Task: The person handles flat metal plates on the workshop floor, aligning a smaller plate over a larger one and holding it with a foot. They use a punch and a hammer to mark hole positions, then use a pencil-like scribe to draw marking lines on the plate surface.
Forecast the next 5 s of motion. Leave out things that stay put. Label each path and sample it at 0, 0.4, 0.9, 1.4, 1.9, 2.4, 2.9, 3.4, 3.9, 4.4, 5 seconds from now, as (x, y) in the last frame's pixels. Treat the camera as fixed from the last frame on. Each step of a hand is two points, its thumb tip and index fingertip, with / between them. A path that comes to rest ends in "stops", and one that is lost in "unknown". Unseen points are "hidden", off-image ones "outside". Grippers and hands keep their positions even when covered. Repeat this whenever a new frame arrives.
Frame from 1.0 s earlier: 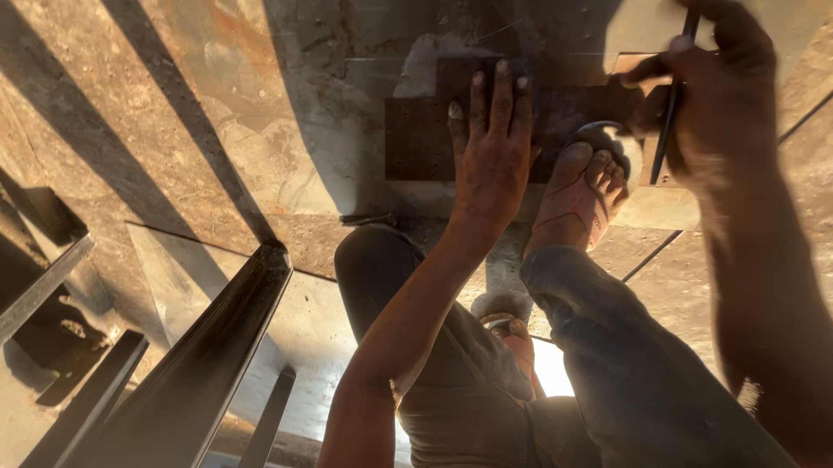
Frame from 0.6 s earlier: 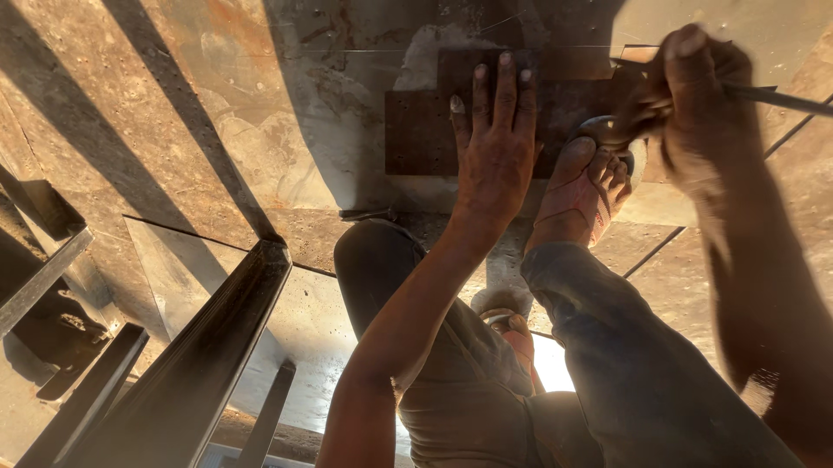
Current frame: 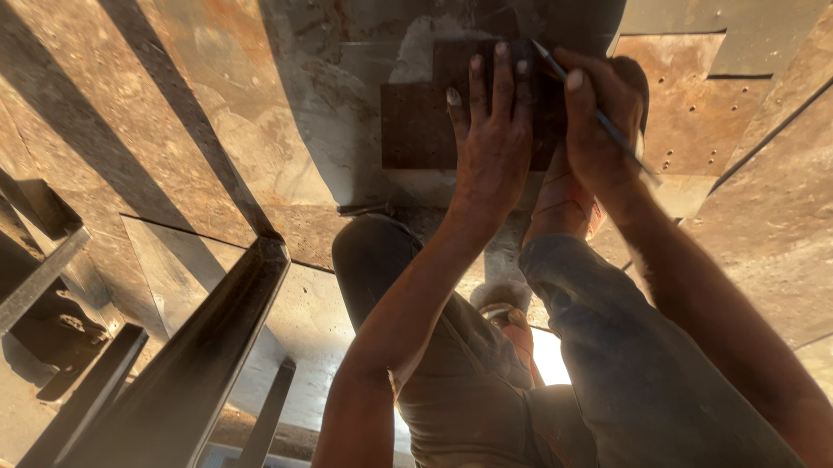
thin metal scribe: (596, 113) (597, 117) (603, 131) (686, 115) (707, 97) (777, 58) (760, 109) (747, 150) (753, 156) (785, 155) (790, 183)
left hand: (528, 125)/(523, 62) (527, 125)/(522, 61) (523, 121)/(520, 64) (531, 129)/(518, 65) (535, 134)/(521, 68) (527, 128)/(519, 66) (529, 131)/(518, 64) (663, 158)/(680, 87) (649, 157)/(673, 88) (643, 156)/(673, 87) (641, 154)/(669, 88)
right hand: (574, 76)/(565, 54) (575, 76)/(565, 57) (567, 99)/(559, 78) (621, 97)/(615, 77) (645, 94)/(637, 85) (668, 46)/(664, 35) outside (739, 102)/(731, 72) (730, 116)/(719, 96) (797, 132)/(783, 116) (778, 137)/(763, 118)

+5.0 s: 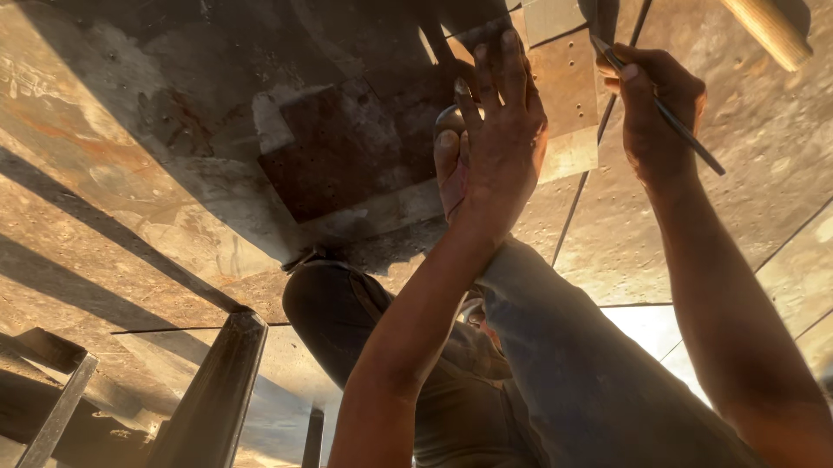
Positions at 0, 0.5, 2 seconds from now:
thin metal scribe: (659, 107) (657, 204) hidden
left hand: (526, 122)/(517, 58) (534, 118)/(536, 59) (319, 156)/(300, 140)
right hand: (627, 68)/(612, 54) (617, 172)/(608, 157) (351, 177)/(331, 148)

